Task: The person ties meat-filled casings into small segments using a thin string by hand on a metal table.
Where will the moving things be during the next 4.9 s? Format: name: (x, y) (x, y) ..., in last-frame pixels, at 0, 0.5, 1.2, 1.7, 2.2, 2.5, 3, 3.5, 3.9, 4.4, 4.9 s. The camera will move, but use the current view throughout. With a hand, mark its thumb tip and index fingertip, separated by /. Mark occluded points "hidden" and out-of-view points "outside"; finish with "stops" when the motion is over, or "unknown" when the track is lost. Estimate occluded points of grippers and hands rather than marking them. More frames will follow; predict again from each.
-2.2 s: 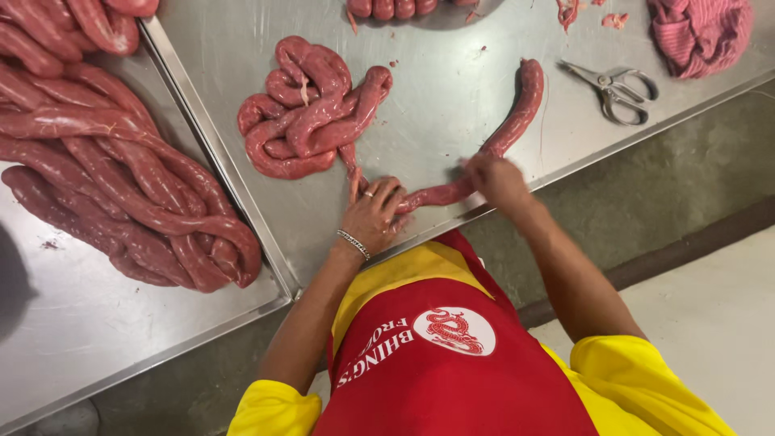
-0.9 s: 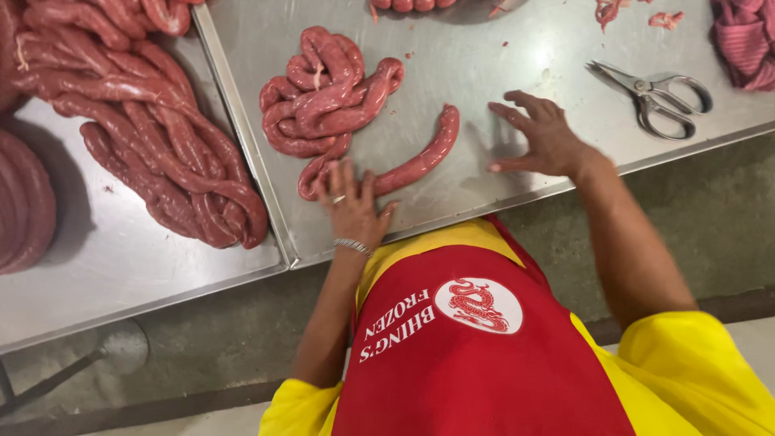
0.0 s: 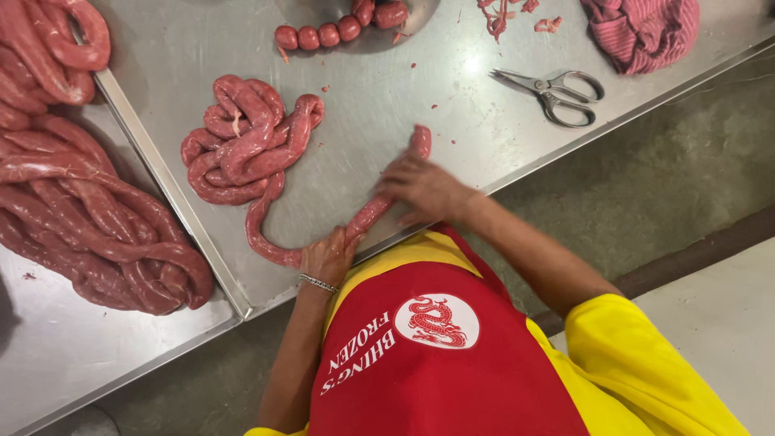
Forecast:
long meat-filled sausage casing: (363, 220) (372, 219) (361, 217) (356, 212) (358, 198) (369, 189) (367, 187) (367, 184) (367, 185) (366, 184) (337, 207)
small pricking pin: hidden hidden hidden hidden hidden (460, 121) (370, 169) (366, 166) (369, 157) (421, 161) (430, 157)
left hand: (361, 238)/(342, 238) (364, 235)/(343, 238) (360, 231)/(343, 234) (351, 230)/(339, 237) (369, 211)/(337, 194) (377, 201)/(358, 193) (376, 204)/(354, 185) (370, 202)/(357, 186) (368, 203)/(356, 187) (359, 205)/(353, 184) (340, 246)/(301, 217)
right hand: (402, 219)/(383, 193) (436, 177)/(434, 161) (568, 10)/(578, 3) outside unknown

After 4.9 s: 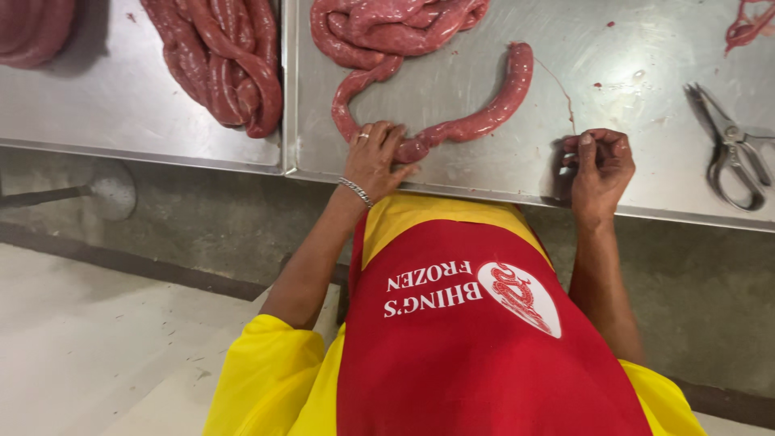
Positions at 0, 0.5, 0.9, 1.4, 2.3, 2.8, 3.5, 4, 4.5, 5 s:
long meat-filled sausage casing: (442, 133) (425, 142) (423, 137) (436, 153) (426, 160) (438, 151) (414, 169) (380, 134) (431, 163) (439, 158)
thin white string: (568, 101) (568, 101) (568, 101) (568, 101) (568, 101) (568, 101) (568, 101) (565, 169) (532, 171) (482, 182)
small pricking pin: (569, 143) (549, 145) hidden hidden hidden hidden hidden hidden hidden hidden
left hand: (417, 173)/(403, 120) (410, 171)/(390, 147) (384, 155)/(385, 145) (397, 176)/(392, 177) (395, 170)/(398, 154) (399, 164)/(399, 150) (411, 184)/(395, 164) (395, 158)/(372, 123) (469, 145)/(471, 146) (469, 141)/(455, 162)
right hand: (586, 135)/(590, 136) (561, 137)/(566, 138) (483, 140)/(485, 136) (496, 160)/(494, 158) outside (517, 120)/(527, 81) (427, 182)/(439, 159) (631, 211)/(614, 225) (604, 188)/(635, 154) (496, 232)/(496, 208)

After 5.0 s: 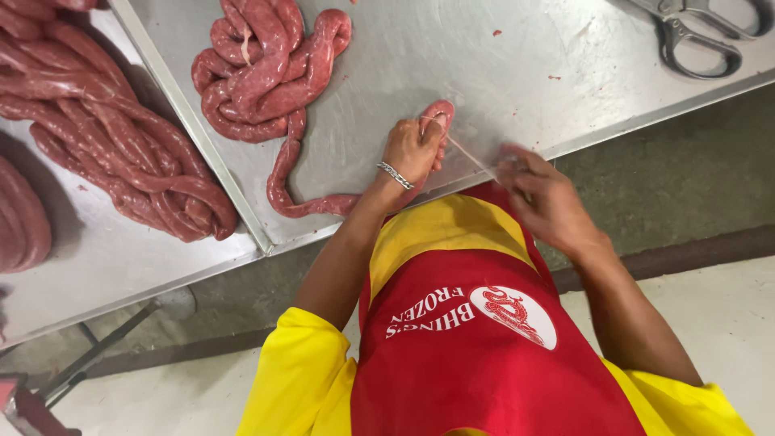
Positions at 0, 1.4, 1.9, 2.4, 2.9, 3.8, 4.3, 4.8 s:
long meat-filled sausage casing: (424, 151) (410, 163) (399, 151) (409, 143) (408, 147) (406, 128) (406, 134) (404, 134)
thin white string: (475, 160) (510, 159) (569, 200) (609, 184) (665, 163) (616, 164) (594, 165) (594, 169)
left hand: (442, 119)/(442, 145) (428, 120)/(432, 145) (411, 111)/(421, 126) (423, 131)/(432, 132) (418, 123)/(426, 149) (418, 127)/(420, 136) (412, 121)/(419, 147) (397, 118)/(416, 126)
right hand: (517, 196)/(503, 175) (497, 171)/(493, 145) (575, 244)/(577, 248) (547, 85)/(537, 45) (596, 218)/(591, 206) (474, 85)/(468, 74) (610, 212)/(601, 209) (642, 189)/(635, 188)

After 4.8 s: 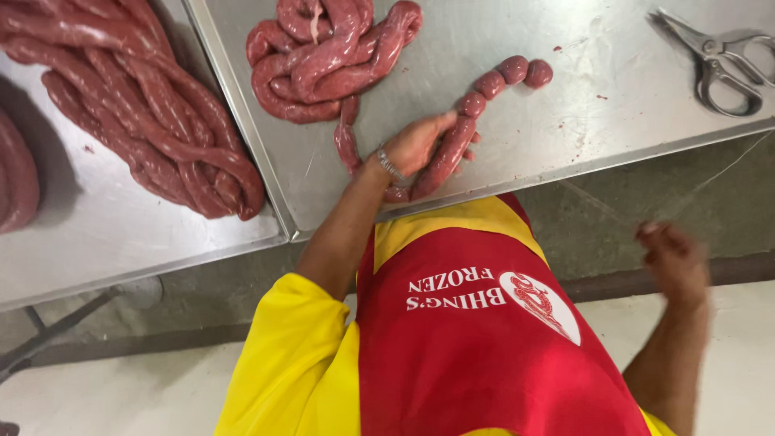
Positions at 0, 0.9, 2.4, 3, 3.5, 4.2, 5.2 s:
long meat-filled sausage casing: (455, 139) (455, 127) (450, 135) (463, 128) (468, 115) (457, 110) (460, 99)
thin white string: (599, 206) (552, 208) (634, 254) (616, 221) (597, 185) (621, 192) (635, 219)
left hand: (453, 122)/(468, 134) (459, 126)/(460, 145) (448, 142)/(452, 153) (455, 141)/(460, 157) (462, 134)/(466, 143) (453, 126)/(459, 137) (459, 121)/(466, 123)
right hand: (650, 227)/(642, 226) (638, 241)/(625, 245) (599, 280)/(593, 275) (632, 114)/(652, 84) (581, 205)/(575, 194) (684, 209)/(676, 210) (616, 239)/(608, 225)

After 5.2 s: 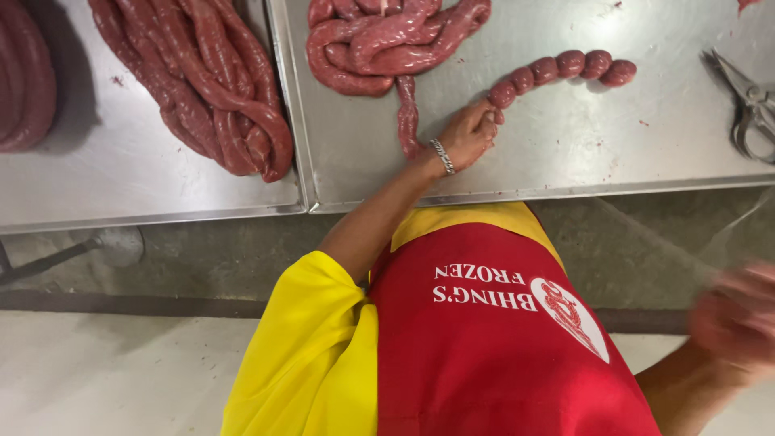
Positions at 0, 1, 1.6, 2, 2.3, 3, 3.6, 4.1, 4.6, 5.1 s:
long meat-filled sausage casing: (499, 99) (504, 114) (520, 100) (534, 102) (526, 95) (488, 102) (496, 105) (490, 115) (493, 117) (491, 107)
thin white string: (654, 240) (541, 150) (583, 209) (597, 276) (591, 254) (560, 166) (540, 166) (519, 166) (573, 263) (548, 247)
left hand: (494, 121)/(500, 125) (488, 151)/(503, 142) (518, 119)/(517, 132) (523, 120)/(521, 132) (525, 123)/(516, 119) (487, 109)/(484, 125) (497, 116)/(496, 127) (490, 120)/(486, 147) (487, 124)/(485, 138) (478, 108)/(475, 131)
right hand: (632, 257)/(626, 243) (544, 118)/(578, 70) (613, 238)/(600, 214) (621, 337)/(614, 332) (617, 297)/(613, 306) (622, 141)/(663, 109) (591, 77)/(617, 28) (542, 191)/(529, 167) (615, 286)/(608, 283) (582, 286)/(577, 290)

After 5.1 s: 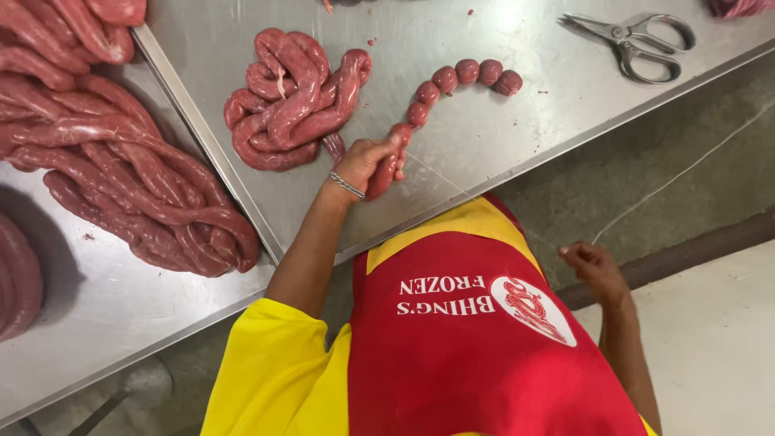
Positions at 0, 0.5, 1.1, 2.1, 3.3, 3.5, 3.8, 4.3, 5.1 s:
long meat-filled sausage casing: (402, 133) (396, 134) (375, 125) (394, 129) (392, 126) (392, 123) (391, 124) (394, 125) (387, 124)
thin white string: (521, 226) (546, 206) (607, 155) hidden hidden hidden hidden hidden hidden
short chain of tied sausage links: outside outside outside outside (424, 10) (429, 18) (448, 38) (404, 33) (379, 79)
left hand: (391, 139)/(398, 158) (394, 149)/(400, 159) (377, 142)/(380, 146) (392, 147)/(401, 157) (396, 144)/(408, 146) (397, 139)/(410, 143) stops
right hand: (566, 250)/(564, 255) (495, 106)/(506, 54) (581, 182)/(571, 178) (608, 117)/(630, 98) outside outside (508, 69)/(504, 63) (411, 78)/(407, 80) (412, 153)/(408, 145)

